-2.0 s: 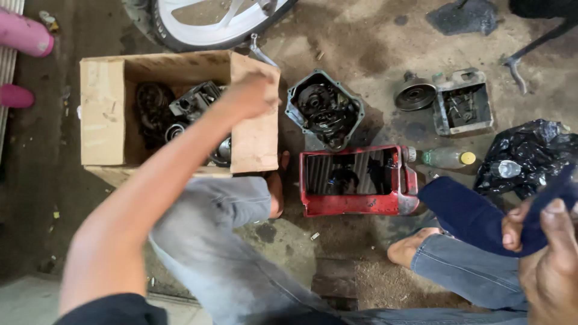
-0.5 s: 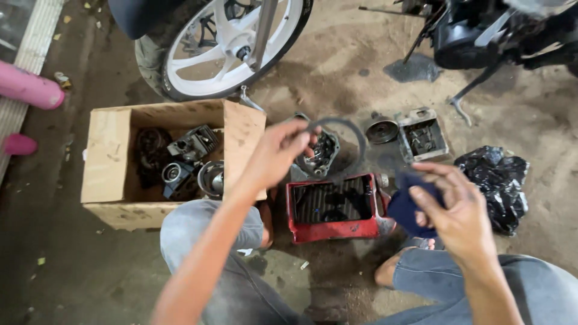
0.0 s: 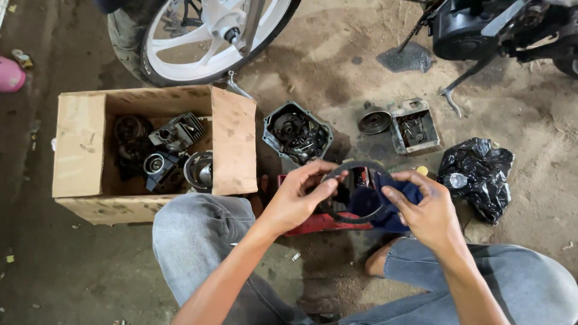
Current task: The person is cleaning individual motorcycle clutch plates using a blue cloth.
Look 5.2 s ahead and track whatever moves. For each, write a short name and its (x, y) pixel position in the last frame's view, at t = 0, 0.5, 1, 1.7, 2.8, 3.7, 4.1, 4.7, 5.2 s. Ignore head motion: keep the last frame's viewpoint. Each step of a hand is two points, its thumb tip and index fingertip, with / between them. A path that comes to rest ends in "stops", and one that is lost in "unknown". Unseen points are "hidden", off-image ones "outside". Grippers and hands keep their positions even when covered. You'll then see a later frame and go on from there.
dark clutch plate ring: (356, 192) (352, 196) (348, 194) (340, 194) (344, 190) (343, 196) (341, 197) (338, 190) (337, 192)
dark blue cloth: (390, 200) (383, 203) (409, 188) (383, 193) (381, 193) (382, 192) (378, 199) stops
left hand: (335, 183)/(344, 169) (323, 163)/(364, 153) (320, 169)/(360, 151) (315, 170)/(354, 156) (305, 169)/(357, 148) (304, 177)/(362, 148) (305, 177)/(361, 151) (304, 173)/(356, 144) (303, 175)/(357, 148)
right hand: (389, 191)/(391, 180) (390, 179)/(382, 190) (427, 164)/(432, 164) (377, 190)/(391, 187) (387, 175)/(382, 182) (385, 177)/(373, 185) (372, 187)/(370, 193) (370, 201)/(371, 190) (364, 202)/(372, 196)

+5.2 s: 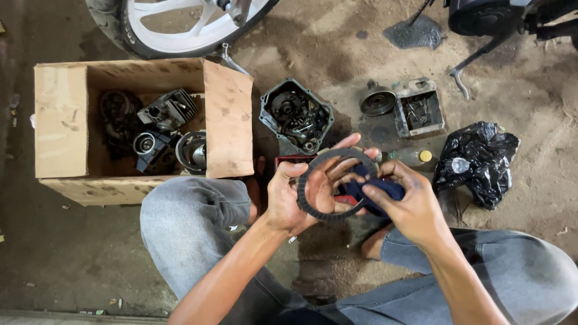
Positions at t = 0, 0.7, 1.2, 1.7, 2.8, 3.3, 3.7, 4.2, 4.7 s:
dark clutch plate ring: (338, 184) (338, 181) (337, 180) (331, 171) stops
dark blue cloth: (377, 191) (389, 186) (377, 194) (380, 181) (387, 182) (370, 194) (397, 190) (369, 199) (371, 187)
left hand: (302, 167)/(360, 136) (298, 160)/(356, 131) (300, 160)/(353, 130) (289, 155)/(341, 122) (284, 152)/(335, 118) (289, 155)/(342, 124) (285, 153)/(337, 119) (288, 152)/(339, 121) (291, 155)/(339, 120)
right hand: (366, 193)/(374, 187) (404, 157)/(398, 161) (374, 180)/(381, 193) (384, 160)/(376, 173) (396, 162)/(377, 163) (363, 186)/(371, 191) (421, 158)/(418, 160) (367, 186)/(367, 189) (364, 185)/(364, 177)

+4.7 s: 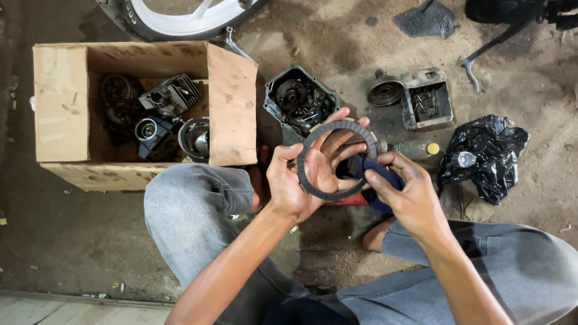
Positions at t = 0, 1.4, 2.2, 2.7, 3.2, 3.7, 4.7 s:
dark clutch plate ring: (337, 160) (333, 158) (330, 151) stops
dark blue cloth: (377, 181) (375, 171) (362, 181) (369, 181) (381, 171) (356, 200) (365, 183)
left hand: (296, 146)/(347, 110) (291, 150)/(348, 104) (285, 146)/(340, 96) (281, 149)/(334, 96) (276, 142)/(334, 87) (281, 143)/(337, 95) (282, 137)/(340, 97)
right hand: (370, 179)/(370, 170) (365, 162)/(368, 167) (357, 171)/(377, 168) (363, 171)/(385, 174) (391, 163)/(395, 150) (358, 186)/(363, 183) (356, 185)/(364, 175)

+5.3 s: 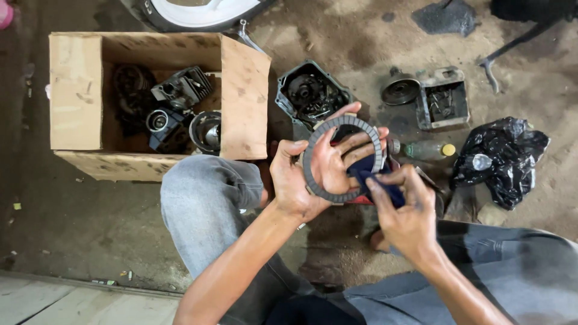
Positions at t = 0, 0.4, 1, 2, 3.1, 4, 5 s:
dark clutch plate ring: (342, 158) (345, 163) (345, 163) (345, 165) (330, 156) (348, 165) (356, 173)
dark blue cloth: (377, 181) (380, 185) (387, 177) (415, 173) (355, 195) (376, 199) (405, 185)
left hand: (301, 145)/(357, 105) (304, 151)/(363, 108) (301, 152)/(359, 105) (296, 153)/(365, 104) (284, 150)/(339, 96) (312, 165)/(371, 106) (329, 140)/(386, 126)
right hand: (371, 187)/(383, 188) (382, 176)/(395, 176) (387, 167)/(400, 173) (420, 157)/(448, 144) (352, 207)/(351, 180) (382, 177)/(381, 182) (406, 175)/(420, 159)

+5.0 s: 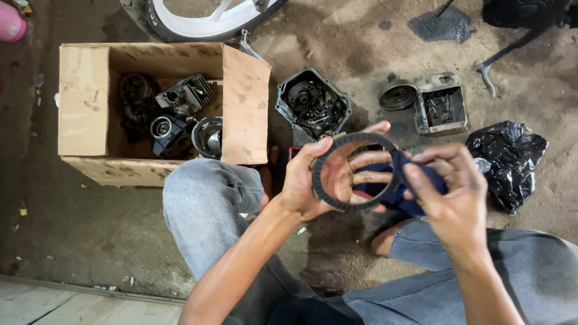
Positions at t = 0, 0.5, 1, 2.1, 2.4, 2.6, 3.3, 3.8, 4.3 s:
dark clutch plate ring: (357, 172) (347, 164) (349, 163) (350, 171) (349, 170) (348, 169) (343, 166) (341, 166) (341, 162)
dark blue cloth: (406, 185) (392, 180) (396, 182) (394, 187) (391, 186) (392, 178) (386, 195) (387, 192) (377, 196)
left hand: (330, 140)/(387, 126) (317, 134)/(370, 113) (320, 136)/(374, 117) (323, 142)/(373, 122) (322, 140)/(371, 122) (322, 139)/(375, 124) (311, 141)/(360, 114) (307, 142)/(358, 115) (306, 139)/(352, 111)
right hand: (407, 174)/(421, 159) (387, 171)/(406, 170) (390, 169)/(407, 170) (390, 174)/(405, 175) (385, 179)/(399, 184) (387, 160)/(403, 164) (368, 191)/(379, 189) (384, 180)/(399, 184) (373, 186)/(386, 191)

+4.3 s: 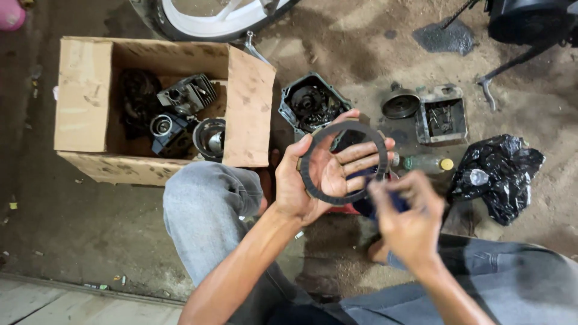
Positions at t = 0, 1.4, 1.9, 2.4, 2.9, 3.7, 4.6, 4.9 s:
dark clutch plate ring: (344, 162) (346, 169) (344, 159) (343, 162) (344, 165) (332, 162) (324, 161) (329, 164)
dark blue cloth: (377, 199) (407, 184) (396, 197) (400, 192) (387, 200) (359, 203) (345, 207) (344, 209)
left hand: (310, 139)/(356, 113) (309, 140)/(360, 111) (299, 138)/(356, 103) (303, 142)/(356, 101) (307, 148)/(356, 104) (302, 140)/(348, 108) (292, 140)/(338, 104) (300, 144)/(344, 107)
right hand: (374, 188)/(387, 194) (413, 173)/(430, 167) (402, 184)/(413, 170) (399, 187)/(418, 185) (392, 194)/(406, 180) (352, 194)/(371, 194) (339, 198)/(353, 203) (335, 208)/(345, 210)

